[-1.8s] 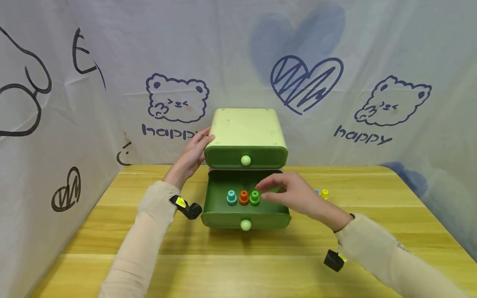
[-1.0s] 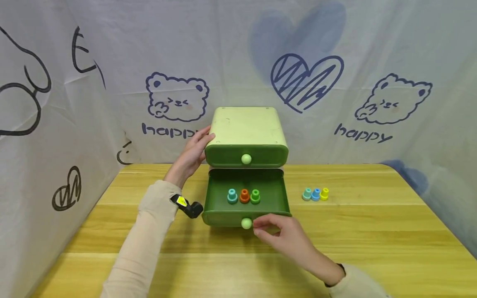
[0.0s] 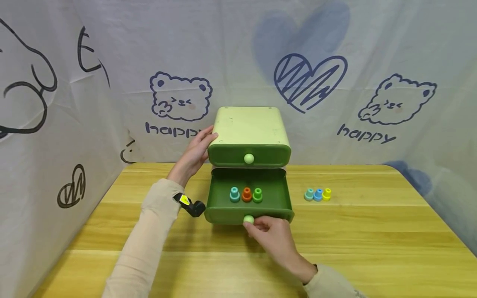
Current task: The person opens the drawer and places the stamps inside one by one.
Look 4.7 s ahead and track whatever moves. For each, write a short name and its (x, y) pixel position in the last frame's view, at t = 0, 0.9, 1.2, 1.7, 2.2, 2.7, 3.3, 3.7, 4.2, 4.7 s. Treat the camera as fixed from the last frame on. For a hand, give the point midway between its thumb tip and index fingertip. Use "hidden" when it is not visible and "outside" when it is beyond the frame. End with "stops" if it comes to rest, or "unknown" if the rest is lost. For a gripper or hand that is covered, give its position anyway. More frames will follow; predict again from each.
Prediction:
green drawer with round knob: (249, 213) (248, 190) (249, 183) (248, 178) stops
right hand: (244, 222) (244, 199) (244, 191) (244, 185) (244, 183) (245, 183) (245, 182) (248, 184) (252, 183) (247, 197)

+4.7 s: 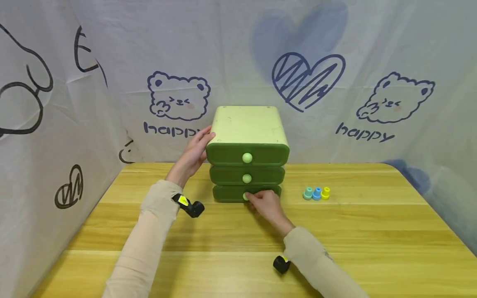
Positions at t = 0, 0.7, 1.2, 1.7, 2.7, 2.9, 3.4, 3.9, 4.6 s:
green drawer with round knob: (244, 194) (244, 194) (244, 195) (244, 196) (246, 203) (246, 205) (247, 211) (247, 217) (247, 220)
right hand: (246, 196) (243, 198) (243, 199) (243, 200) (242, 210) (243, 212) (243, 223) (242, 235) (243, 245)

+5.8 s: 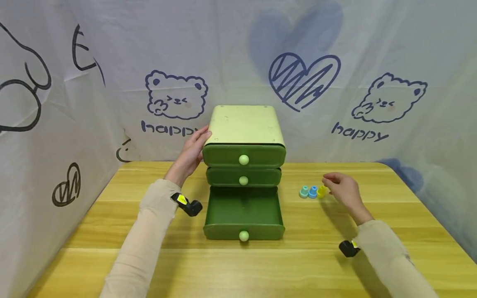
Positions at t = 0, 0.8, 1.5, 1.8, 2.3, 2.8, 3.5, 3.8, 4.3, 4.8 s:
small yellow stamp: (321, 192) (321, 191) (324, 186) (315, 177) (281, 181) (254, 188) (248, 193) (245, 198) (243, 195) (235, 206)
right hand: (317, 176) (319, 188) (317, 183) (307, 176) (276, 179) (252, 186) (246, 190) (243, 194) (240, 192) (233, 204)

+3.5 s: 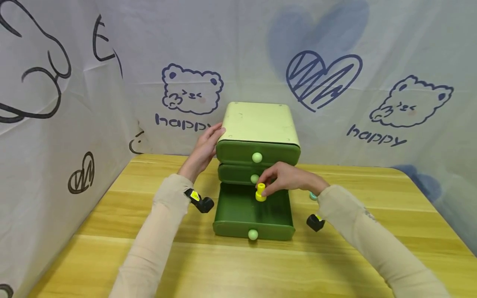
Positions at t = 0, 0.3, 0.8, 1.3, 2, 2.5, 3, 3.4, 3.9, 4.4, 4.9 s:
small yellow stamp: (261, 192) (257, 197) (254, 194) (246, 204) (239, 207) stops
right hand: (257, 189) (254, 193) (252, 190) (243, 202) (237, 205) (239, 205) (242, 204) (252, 197) (291, 174) (317, 174) (318, 187)

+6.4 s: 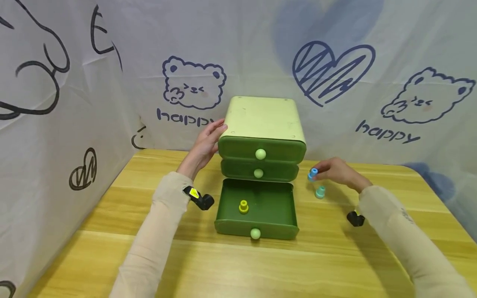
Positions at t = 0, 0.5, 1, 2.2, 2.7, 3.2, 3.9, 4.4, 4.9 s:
small blue stamp: (312, 175) (305, 182) (297, 195) (261, 203) stops
right hand: (305, 174) (298, 182) (291, 194) (258, 201) (257, 203) (256, 204) (271, 188) (297, 179) (314, 181)

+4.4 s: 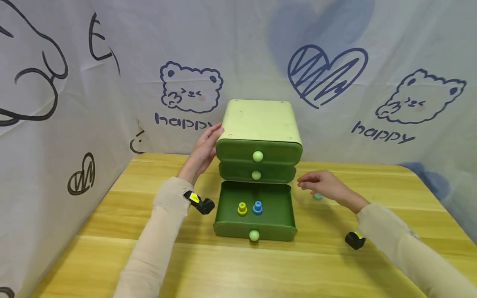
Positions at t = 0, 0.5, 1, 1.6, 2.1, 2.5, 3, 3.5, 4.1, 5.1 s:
small mint green stamp: (317, 195) (317, 195) (318, 193) (319, 193) (316, 190) (314, 190) (307, 191) (295, 192) (286, 199) (269, 206)
right hand: (295, 180) (311, 182) (309, 186) (310, 190) (308, 187) (306, 187) (299, 189) (288, 191) (279, 198) (265, 205)

